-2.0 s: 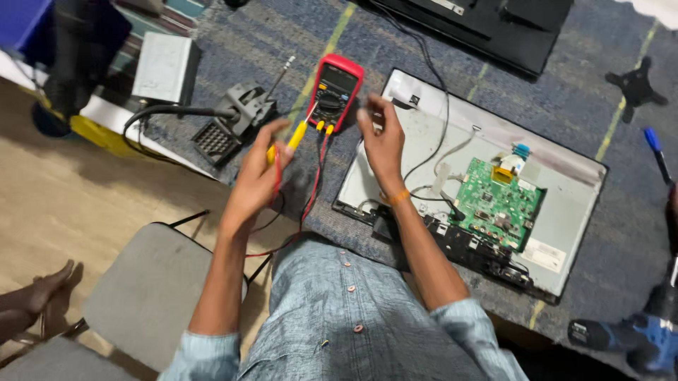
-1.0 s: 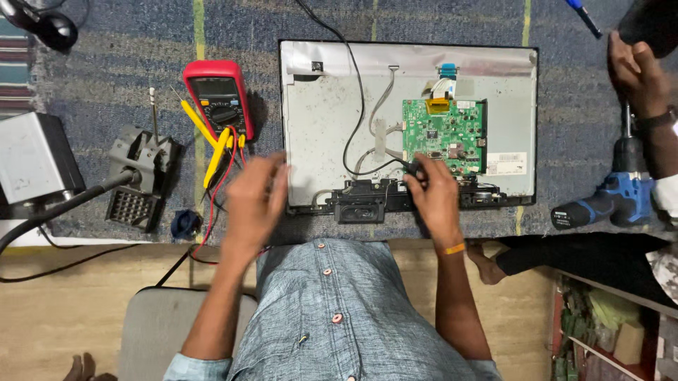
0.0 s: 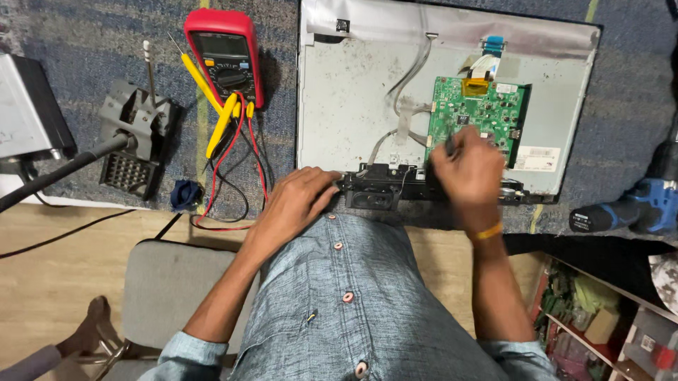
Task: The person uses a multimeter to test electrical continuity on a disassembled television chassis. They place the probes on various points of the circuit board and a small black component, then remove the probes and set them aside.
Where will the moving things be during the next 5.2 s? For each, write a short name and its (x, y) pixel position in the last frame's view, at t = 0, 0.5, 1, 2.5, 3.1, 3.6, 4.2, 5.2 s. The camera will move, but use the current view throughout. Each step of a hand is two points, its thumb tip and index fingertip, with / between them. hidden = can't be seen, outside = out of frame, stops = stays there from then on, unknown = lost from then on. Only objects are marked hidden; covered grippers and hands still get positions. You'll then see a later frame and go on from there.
small black speaker: (372, 197) (369, 200) (384, 179) (371, 160) (369, 156) (372, 163) (369, 158) (382, 154)
black power cable with barrel plug: (450, 146) (365, 63) stops
left hand: (335, 192)/(336, 177) (351, 223)/(356, 188) (368, 171)/(367, 175) (347, 132)/(350, 169) (346, 132)/(355, 168) (383, 168)/(371, 160) (365, 134)/(378, 151) (373, 154)/(384, 141)
right hand: (439, 143)/(453, 147) (379, 151)/(384, 121) (391, 193)/(395, 159) (385, 175)/(386, 143) (386, 170)/(385, 142) (387, 167)/(390, 145) (385, 159)/(390, 153) (398, 156)/(402, 150)

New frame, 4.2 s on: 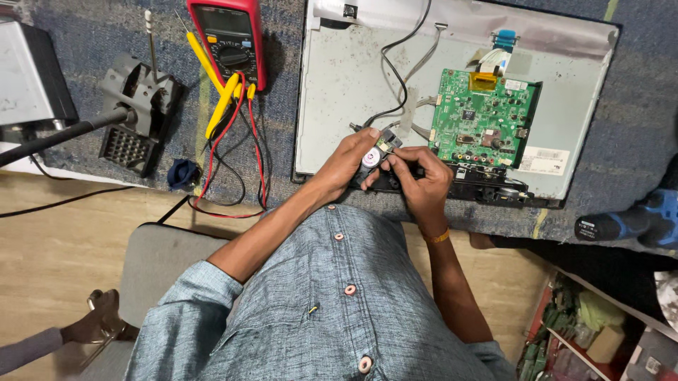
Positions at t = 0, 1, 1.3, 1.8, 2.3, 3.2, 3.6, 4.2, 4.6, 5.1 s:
yellow probe with red lead: (221, 105) (221, 105) (221, 105) (221, 105) (221, 105) (221, 105) (221, 105) (221, 105) (221, 105) (216, 68)
small black speaker: (376, 155) (390, 151) (387, 151) (389, 156) (382, 155) (379, 152) (382, 153) (396, 167) (394, 158) (392, 146)
left hand: (375, 130)/(386, 148) (381, 150)/(393, 138) (380, 158)/(394, 140) (374, 152)/(395, 144) (374, 129)/(401, 149) (376, 125)/(393, 152) (379, 125)/(395, 153) (386, 144)/(402, 155) (394, 140)/(401, 123) (395, 131)/(406, 142)
right hand: (393, 157)/(398, 151) (406, 155)/(411, 149) (406, 158)/(410, 152) (401, 166)/(406, 158) (392, 167)/(397, 160) (387, 164)/(393, 155) (389, 163)/(397, 158) (383, 145)/(387, 139) (203, 128)/(190, 118) (213, 122)/(178, 106)

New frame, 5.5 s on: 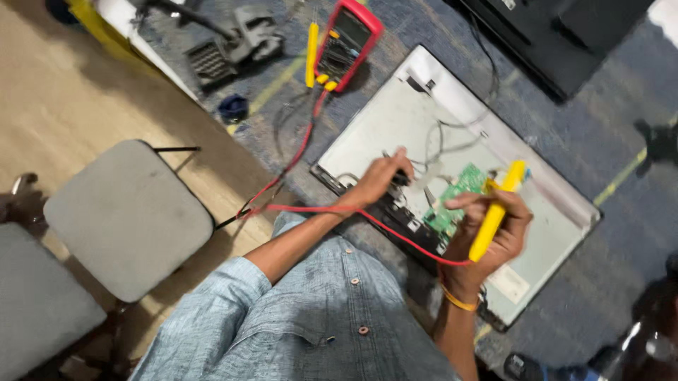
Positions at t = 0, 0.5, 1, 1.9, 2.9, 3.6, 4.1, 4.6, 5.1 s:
yellow probe with red lead: (496, 212) (452, 228) (449, 219) (459, 231) (458, 225) (469, 229) (463, 228) (452, 228) (464, 255)
small black speaker: (398, 178) (399, 176) (402, 177) (402, 175) (403, 176) (403, 175) (409, 197) (395, 200) (394, 199)
left hand: (402, 151)/(409, 178) (400, 145)/(407, 180) (403, 145)/(408, 181) (404, 141)/(411, 179) (406, 143)/(410, 180) (405, 143)/(411, 178) (405, 168)/(412, 194) (385, 165)/(406, 204) (385, 164)/(403, 207)
right hand: (478, 207)/(493, 196) (447, 217)/(453, 214) (447, 212)/(448, 207) (455, 218)/(458, 213) (453, 212)/(456, 210) (468, 217)/(469, 212) (461, 211)/(467, 199) (449, 211)/(450, 201) (455, 229)/(456, 226)

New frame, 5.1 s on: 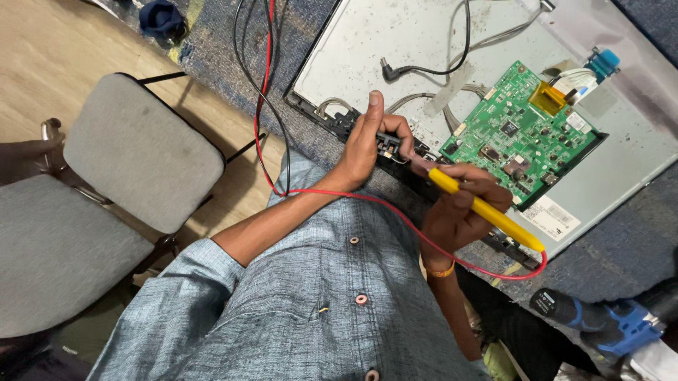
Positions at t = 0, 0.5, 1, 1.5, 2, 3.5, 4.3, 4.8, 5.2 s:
yellow probe with red lead: (485, 210) (475, 195) (477, 180) (484, 189) (482, 202) (488, 208) (435, 146) (436, 137) (432, 140)
small black speaker: (388, 145) (389, 145) (388, 147) (391, 148) (400, 152) (397, 136) (401, 134) (405, 121) (401, 124)
left hand: (369, 97)/(402, 152) (371, 96)/(401, 152) (373, 97)/(400, 153) (375, 100)/(403, 154) (387, 107)/(409, 156) (383, 110)/(417, 126) (364, 177)/(352, 119) outside outside
right hand: (467, 193)/(472, 183) (456, 181)/(457, 173) (471, 172)/(457, 162) (479, 183)/(469, 168) (456, 190)/(464, 179) (488, 212)/(484, 164) (409, 133)/(428, 117) (410, 123)/(432, 110) (407, 122)/(429, 109)

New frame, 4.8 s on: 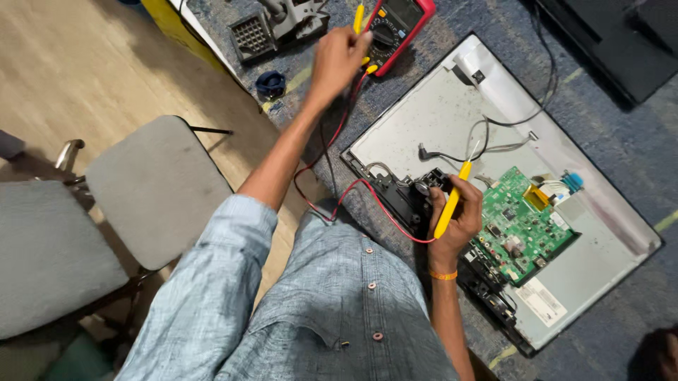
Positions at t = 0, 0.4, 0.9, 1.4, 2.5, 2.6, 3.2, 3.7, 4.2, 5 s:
yellow probe with red lead: (452, 200) (449, 202) (452, 203) (453, 202) (456, 209) (454, 209) (450, 213) (452, 215) (469, 244) (468, 262)
yellow probe with black lead: (358, 19) (358, 19) (358, 19) (358, 19) (374, 73) (373, 94) (449, 173) (476, 162) (471, 155) (503, 161)
small black speaker: (430, 185) (428, 186) (432, 188) (433, 187) (436, 190) (435, 189) (433, 192) (437, 195) (438, 199) (405, 211)
left hand: (375, 31)/(357, 48) (386, 33)/(372, 39) (375, 55)/(368, 20) (390, 58)/(379, 31) (336, 72)/(346, 48) (325, 82)/(326, 65) (405, 177)/(405, 177) (410, 169)/(410, 173) (403, 159)/(406, 170) (407, 161)/(409, 169)
right hand: (433, 188)/(452, 180) (431, 187)/(450, 179) (435, 189)/(453, 182) (436, 188)/(455, 180) (434, 195)/(460, 187) (431, 196)/(457, 188) (429, 199)/(454, 192) (429, 202)/(455, 194) (464, 231)/(474, 215) (462, 235)/(461, 225)

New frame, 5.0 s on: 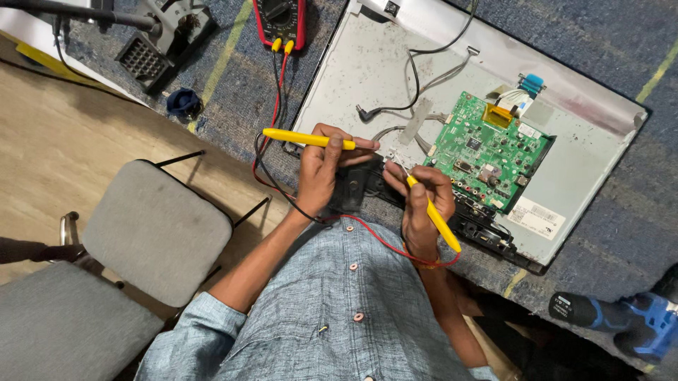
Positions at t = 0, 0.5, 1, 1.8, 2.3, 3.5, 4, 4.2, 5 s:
yellow probe with red lead: (433, 214) (379, 227) (405, 204) (416, 152) (442, 168) (444, 162) stops
yellow probe with black lead: (308, 139) (260, 158) (262, 168) (305, 114) (302, 109) (297, 109) (299, 115) (300, 115) (300, 108)
small black speaker: (352, 186) (352, 172) (338, 177) (375, 124) stops
left hand: (333, 136)/(343, 142) (287, 146)/(295, 146) (298, 155)/(303, 140) (327, 108)/(345, 112) (324, 103)/(343, 110) (323, 108)/(339, 113) (326, 112)/(340, 116) (330, 113)/(341, 115) (329, 107)/(342, 111)
right hand: (419, 189)/(416, 178) (361, 220)/(352, 214) (372, 182)/(378, 179) (398, 116)/(406, 111) (426, 142)/(420, 126) (420, 145)/(422, 137) stops

